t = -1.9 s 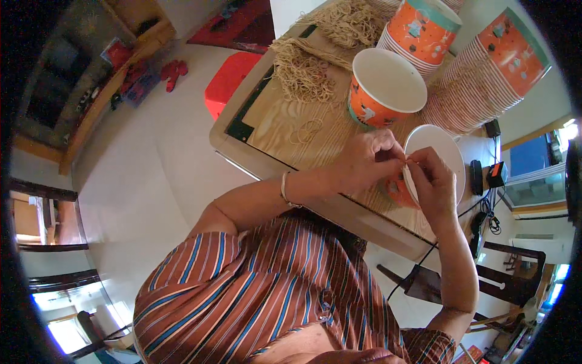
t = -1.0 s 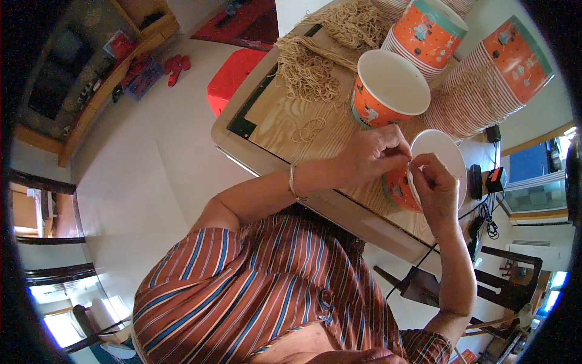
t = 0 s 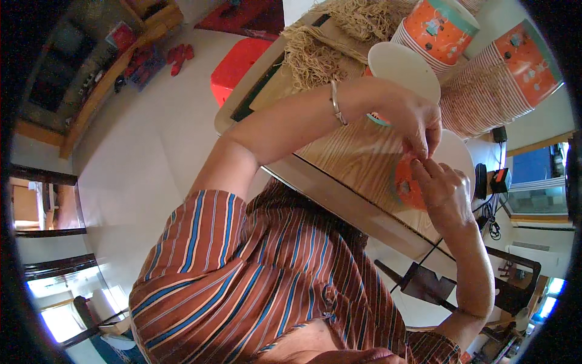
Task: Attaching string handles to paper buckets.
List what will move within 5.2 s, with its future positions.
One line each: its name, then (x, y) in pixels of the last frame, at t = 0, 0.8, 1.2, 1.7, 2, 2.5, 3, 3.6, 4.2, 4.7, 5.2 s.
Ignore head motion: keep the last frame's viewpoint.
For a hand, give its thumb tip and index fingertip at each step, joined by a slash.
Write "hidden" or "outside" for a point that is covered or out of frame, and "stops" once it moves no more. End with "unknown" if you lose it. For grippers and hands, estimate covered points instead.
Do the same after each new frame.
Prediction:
left hand: (423, 161)/(424, 160) (429, 157)/(436, 152) (438, 150)/(443, 149) (430, 143)/(428, 138) (424, 132)/(422, 129) (419, 152)/(422, 142) (421, 155)/(426, 146) (417, 156)/(421, 149) (422, 145)/(422, 142) (420, 134)/(417, 130) (438, 151)/(439, 147)
right hand: (418, 183)/(415, 161) (420, 179)/(421, 159) (424, 176)/(424, 158) (424, 176)/(423, 161) (426, 173)/(424, 156) (422, 180)/(421, 158) (421, 181)/(418, 162) (419, 180)/(418, 163) (422, 179)/(421, 159) (421, 176)/(421, 157) (427, 167)/(432, 166)

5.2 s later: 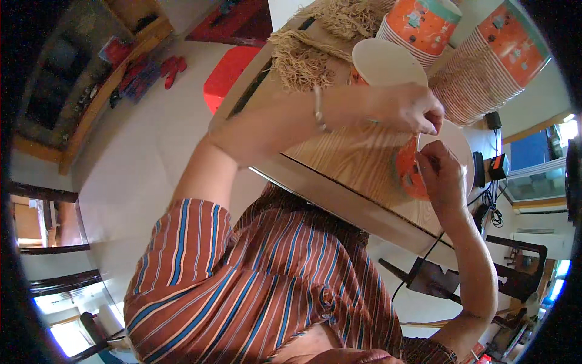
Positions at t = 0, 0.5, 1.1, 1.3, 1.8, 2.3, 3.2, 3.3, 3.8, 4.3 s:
orange paper bucket: (436, 162) (436, 166) (438, 172) (440, 177) (439, 184) stops
piece of twine: (419, 142) (420, 154) (419, 160) (420, 163) (422, 164) (422, 162) (421, 162) (422, 162) (425, 165) (428, 164)
left hand: (429, 140)/(431, 135) (415, 159)/(413, 152) (416, 165)/(413, 159) (417, 166)/(413, 160) (414, 165)/(411, 162) (416, 165)/(413, 162) (412, 165)/(414, 159) (411, 164)/(413, 160) (416, 166)/(418, 165) (417, 163)/(419, 161)
right hand: (420, 157)/(425, 156) (420, 157)/(421, 161) (424, 160)/(426, 162) (425, 161)/(425, 165) (429, 173)/(432, 166) (426, 169)/(425, 171) (425, 169)/(423, 172) (426, 168)/(423, 172) (429, 172)/(437, 160) (438, 174)/(439, 164)

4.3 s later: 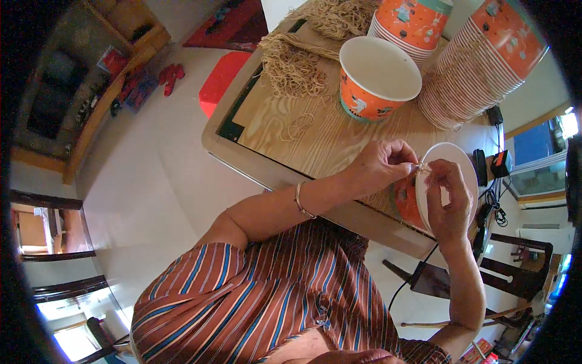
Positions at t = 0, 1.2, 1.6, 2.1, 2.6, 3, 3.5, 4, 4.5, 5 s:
left hand: (412, 167)/(414, 164) (417, 169)/(416, 167) (416, 173)/(413, 167) (415, 174)/(415, 169) (414, 173)/(416, 170) (415, 173)/(417, 171) (413, 173)/(414, 165) (414, 178)/(411, 171) (409, 179)/(410, 172) (416, 179)/(412, 169)
right hand: (433, 178)/(434, 168) (426, 179)/(426, 172) (425, 179)/(425, 177) (432, 170)/(427, 178) (420, 177)/(423, 183) (428, 171)/(424, 184) (430, 173)/(426, 184) (427, 175)/(425, 185) (425, 178)/(427, 182) (431, 173)/(433, 176)

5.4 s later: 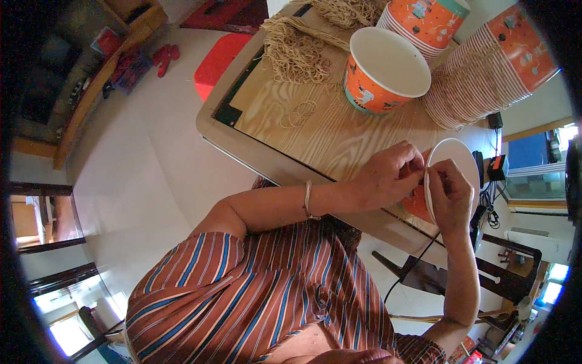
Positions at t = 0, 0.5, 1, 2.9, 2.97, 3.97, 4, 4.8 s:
orange paper bucket: (442, 184) (442, 184) (442, 185) (448, 191) (448, 191) (450, 192) (451, 193) (441, 166)
piece of twine: (426, 169) (426, 170) (424, 171) (442, 177) (442, 177) (442, 191) (442, 191) (458, 196)
left hand: (420, 176)/(418, 165) (417, 176)/(413, 168) (411, 175)/(410, 169) (428, 178)/(435, 171) (428, 176)/(433, 171) (427, 171)/(438, 168) (430, 171)/(440, 167) (416, 207)/(419, 198)
right hand: (431, 171)/(432, 176) (435, 172)/(438, 172) (434, 174)/(439, 174) (458, 163)/(457, 155) (458, 165)/(457, 154) (460, 193)/(462, 168) (460, 193)/(462, 168) (477, 185)/(478, 171)

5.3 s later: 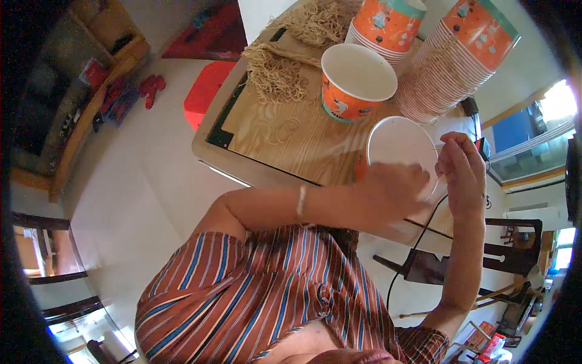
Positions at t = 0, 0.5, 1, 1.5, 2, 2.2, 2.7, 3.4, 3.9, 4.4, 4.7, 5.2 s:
orange paper bucket: (398, 160) (410, 172) stops
piece of twine: (436, 185) (422, 178) (417, 169) (420, 145) (412, 149) (413, 167) (402, 160) (409, 167) (423, 160) (424, 159) (426, 160) (397, 163)
left hand: (414, 199)/(414, 186) (413, 155)/(414, 158) (391, 135)/(392, 129) (403, 149)/(406, 144) (403, 140)/(399, 144) (407, 142)/(402, 143) (391, 162)/(390, 157) (369, 214)/(367, 204) (401, 168)/(388, 168) (405, 149)/(385, 160) (402, 159)/(390, 163) (394, 158)/(384, 158)
right hand: (450, 141)/(443, 137) (475, 157)/(469, 164) (460, 190)/(462, 180) (408, 156)/(411, 134) (414, 167)/(411, 166) (424, 164)/(433, 141) (402, 168)/(402, 165) (407, 168)/(404, 175) (397, 171)/(395, 172) (396, 166)/(392, 168) (395, 168)/(394, 169) (396, 167)/(402, 163)

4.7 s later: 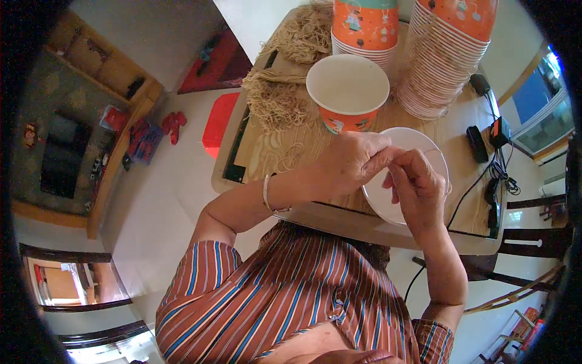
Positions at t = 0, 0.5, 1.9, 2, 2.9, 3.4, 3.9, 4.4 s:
piece of twine: (427, 153) (397, 161) (387, 151) (386, 151) (389, 156) (381, 161) (379, 160) (377, 159)
left hand: (396, 157)/(388, 163) (391, 157)/(382, 158) (376, 152)/(372, 150) (376, 152)/(372, 150) (377, 160)/(382, 151) (359, 157)/(367, 146) (363, 164)/(368, 149) (364, 163)/(368, 150)
right hand: (395, 167)/(394, 169) (397, 165)/(402, 160) (397, 158)/(400, 152) (395, 159)/(397, 154) (393, 160)/(391, 165) (387, 163)/(388, 167) (383, 162)/(385, 164) (382, 159)/(381, 165)

